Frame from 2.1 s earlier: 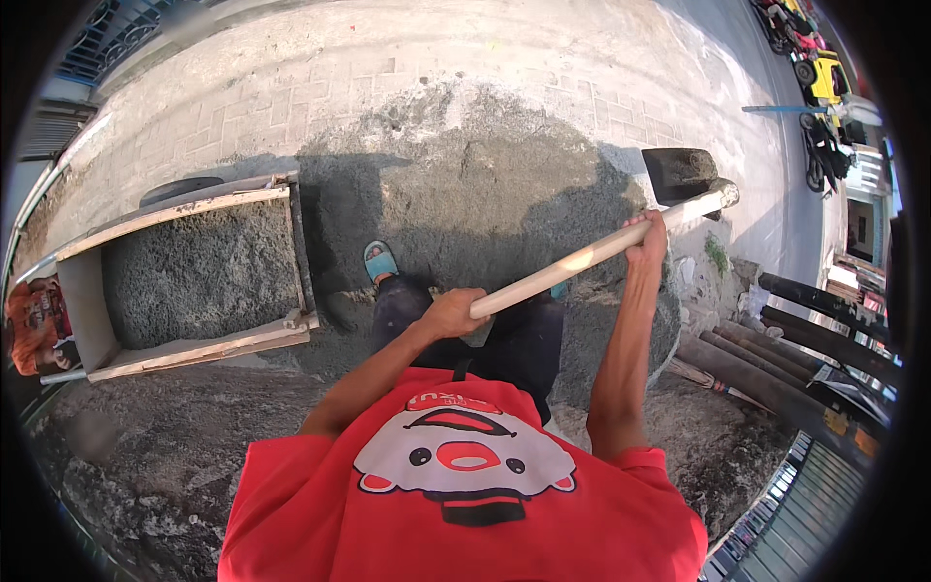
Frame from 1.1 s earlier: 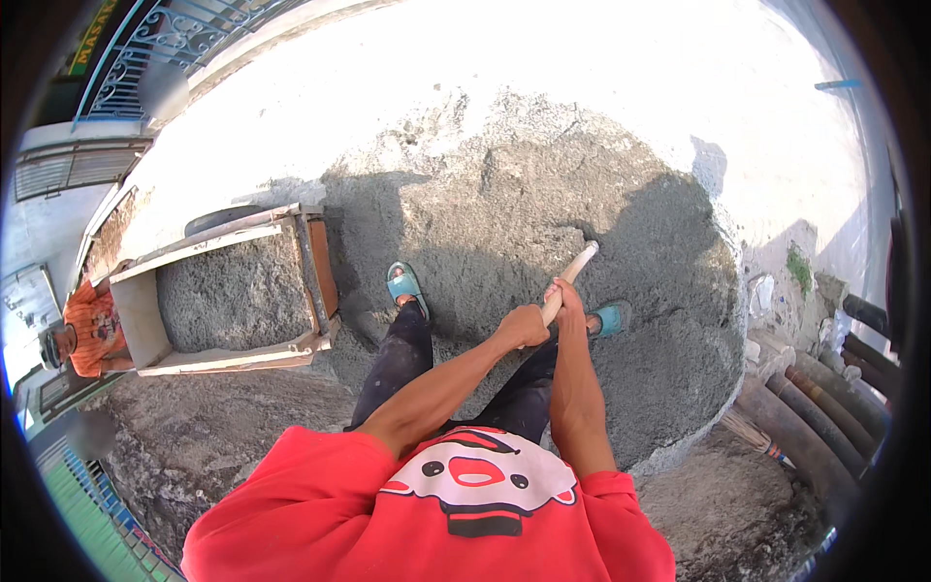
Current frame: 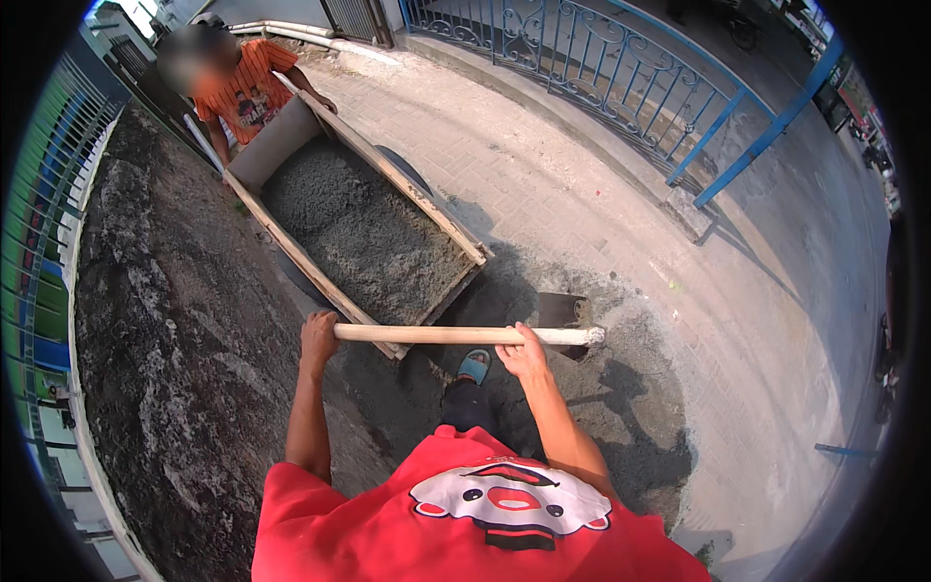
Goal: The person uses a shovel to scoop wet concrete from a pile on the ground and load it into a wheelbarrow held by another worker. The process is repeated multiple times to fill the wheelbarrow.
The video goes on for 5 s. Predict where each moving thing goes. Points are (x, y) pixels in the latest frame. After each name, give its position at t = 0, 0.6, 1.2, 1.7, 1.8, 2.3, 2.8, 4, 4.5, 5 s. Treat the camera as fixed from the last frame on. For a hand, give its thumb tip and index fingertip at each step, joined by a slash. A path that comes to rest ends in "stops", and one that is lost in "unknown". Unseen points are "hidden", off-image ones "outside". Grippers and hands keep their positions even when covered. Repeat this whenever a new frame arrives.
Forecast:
wooden-handled hoe-style shovel: (487, 336) (694, 443) (571, 438) (568, 449) (555, 439) (359, 272) (545, 352) (535, 450) (554, 397) (595, 395)
left hand: (334, 330)/(335, 321) (606, 474)/(604, 464) (536, 475)/(531, 464) (543, 455)/(539, 452) (514, 437)/(514, 431) (220, 259)/(222, 257) (421, 377)/(423, 366) (569, 346)/(581, 348) (519, 349)/(536, 337) (532, 337)/(542, 322)
right hand: (520, 323)/(514, 326) (701, 431)/(699, 434) (553, 435)/(551, 438) (583, 443)/(575, 442) (590, 436)/(578, 433) (408, 263)/(403, 266) (592, 325)/(591, 333) (530, 491)/(523, 488) (606, 427)/(597, 430) (633, 412)/(625, 416)

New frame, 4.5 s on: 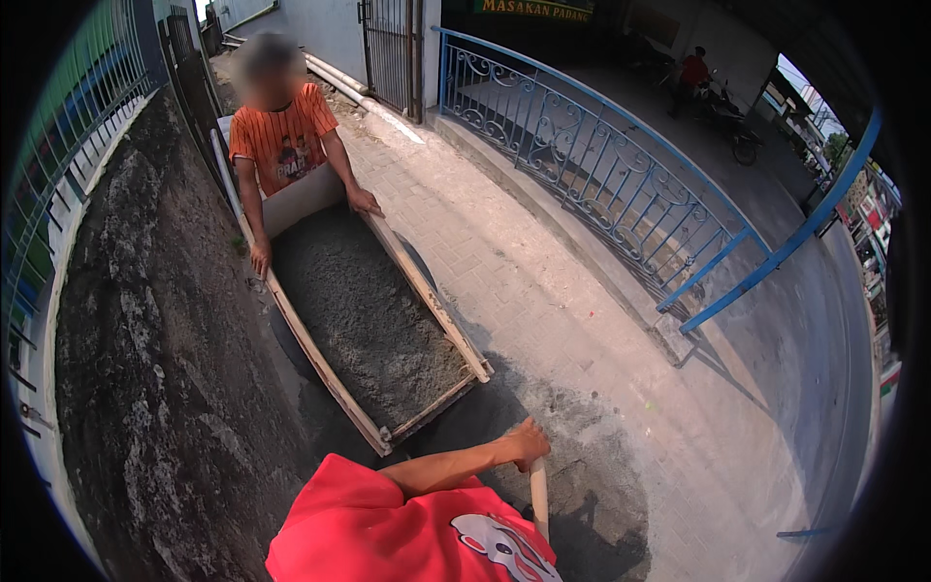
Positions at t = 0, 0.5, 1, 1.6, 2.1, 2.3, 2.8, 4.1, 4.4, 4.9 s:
wooden-handled hoe-style shovel: (540, 505) (577, 504) (601, 519) (606, 543) (569, 573) (567, 580) (578, 581) outside outside (624, 570)
left hand: (519, 466)/(534, 456) (532, 457)/(542, 443) (560, 491)/(565, 476) (591, 477)/(605, 465) (568, 465)/(576, 462) (564, 469)/(571, 468) (551, 476)/(558, 474) outside outside (608, 580)/(605, 577)
right hand: (581, 529)/(573, 532) (606, 516)/(599, 520) (632, 528)/(626, 532) (612, 568)/(606, 571) outside outside outside outside outside (624, 571)/(615, 566)

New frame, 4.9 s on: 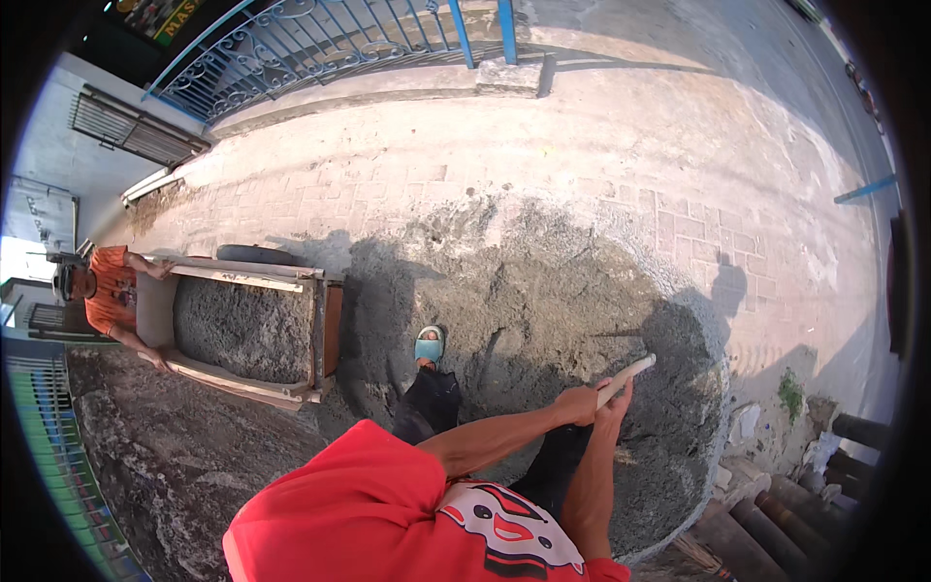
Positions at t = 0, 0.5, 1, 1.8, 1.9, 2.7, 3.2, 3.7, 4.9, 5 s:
wooden-handled hoe-style shovel: (617, 384) (276, 384) (385, 336) (550, 430) (561, 422) (569, 335) (521, 391) (540, 409) (448, 344) (514, 318)
left hand: (583, 418)/(581, 413) (200, 437)/(196, 425) (304, 405)/(302, 395) (418, 442)/(425, 431) (434, 453)/(438, 442) (543, 403)/(534, 400) (502, 448)/(489, 444) (474, 470)/(474, 456) (362, 428)/(363, 422) (442, 415)/(446, 406)
right hand: (630, 378)/(613, 378) (315, 350)/(312, 356) (423, 292)/(425, 300) (610, 409)/(607, 417) (612, 397)/(609, 404) (571, 316)/(572, 315) (521, 373)/(521, 376) (566, 380)/(567, 387) (479, 302)/(482, 305) (537, 276)/(544, 277)

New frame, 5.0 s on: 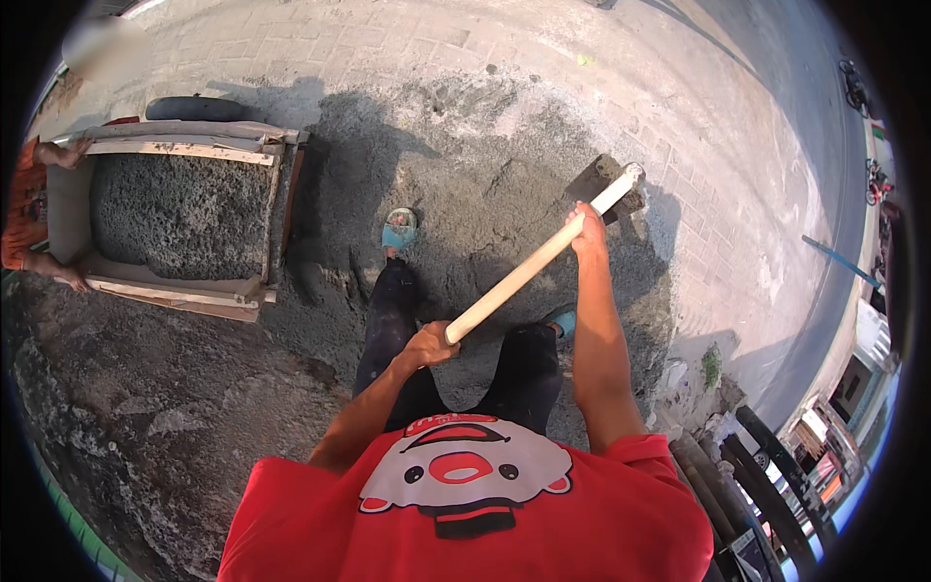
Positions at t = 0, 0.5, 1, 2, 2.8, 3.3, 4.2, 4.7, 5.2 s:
wooden-handled hoe-style shovel: (553, 246) (574, 210) (488, 303) (379, 308) (490, 258) (667, 245) (613, 290) (589, 298) (375, 287)
left hand: (458, 345)/(459, 332) (547, 283)/(538, 271) (475, 385)/(460, 377) (248, 401)/(251, 372) (386, 366)/(379, 360) (607, 321)/(601, 307) (583, 341)/(577, 330) (580, 347)/(575, 336) (240, 365)/(244, 339)
right hand: (577, 202)/(582, 204) (557, 210)/(560, 211) (461, 313)/(468, 312) (451, 256)/(448, 261) (522, 213)/(524, 218) (661, 230)/(661, 232) (596, 287)/(596, 290) (575, 291)/(573, 293) (450, 243)/(442, 249)

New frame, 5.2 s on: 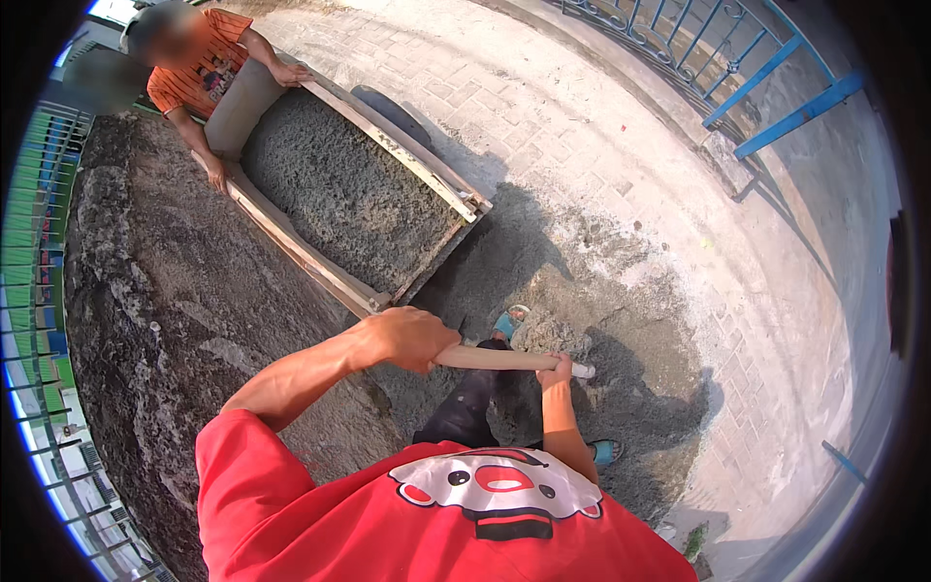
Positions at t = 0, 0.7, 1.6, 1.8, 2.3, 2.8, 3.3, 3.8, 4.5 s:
wooden-handled hoe-style shovel: (521, 361) (508, 334) (617, 419) (577, 434) (590, 445) (466, 341) (463, 318) (668, 340) (566, 390)
left hand: (427, 365)/(440, 348) (374, 352)/(373, 337) (560, 450)/(558, 442) (529, 464)/(528, 454) (560, 478)/(556, 464) (321, 350)/(330, 334) (279, 332)/(282, 317) (600, 380)/(599, 368) (514, 443)/(514, 434)
right hand: (566, 353)/(559, 355) (548, 316)/(548, 321) (612, 407)/(610, 410) (567, 422)/(567, 425) (586, 428)/(582, 433) (522, 322)/(514, 330) (471, 299)/(471, 304) (673, 323)/(671, 327) (554, 385)/(551, 393)

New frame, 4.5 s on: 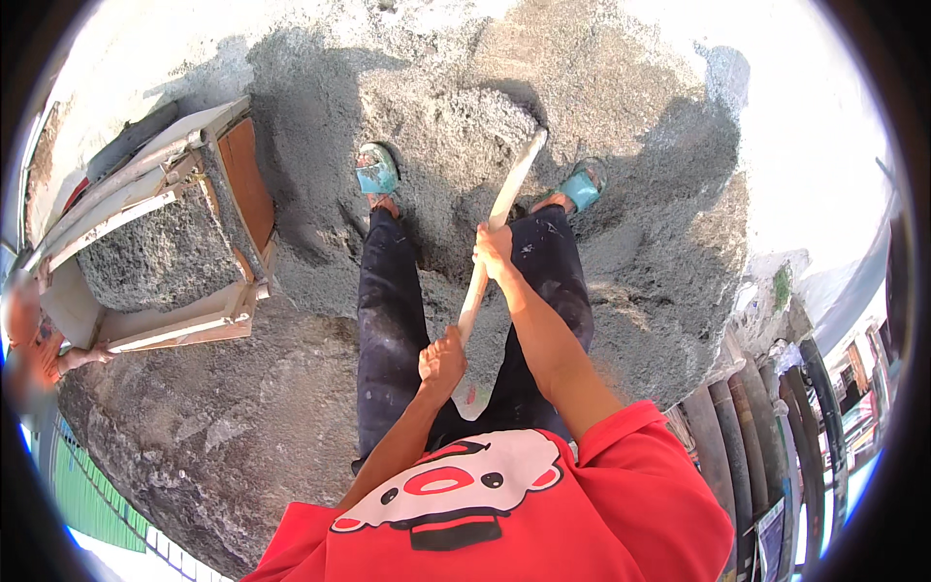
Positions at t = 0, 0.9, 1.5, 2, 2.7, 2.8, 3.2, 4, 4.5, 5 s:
wooden-handled hoe-style shovel: (496, 223) (370, 337) (142, 349) (469, 355) (717, 321) (716, 291) (611, 273) (501, 348) (149, 365) (424, 284)
left hand: (456, 350)/(450, 339) (257, 472)/(263, 458) (121, 428)/(112, 420) (276, 385)/(265, 367) (615, 370)/(605, 351) (640, 342)/(634, 321) (549, 347)/(542, 329) (425, 461)/(426, 443) (108, 451)/(99, 448) (315, 387)/(312, 361)
right hand: (480, 221)/(482, 233) (467, 212)/(464, 224) (137, 321)/(145, 308) (535, 342)/(546, 335) (729, 300)/(727, 295) (714, 270)/(713, 270) (592, 258)/(584, 260) (551, 273)/(541, 271) (188, 283)/(193, 278) (488, 209)/(489, 208)

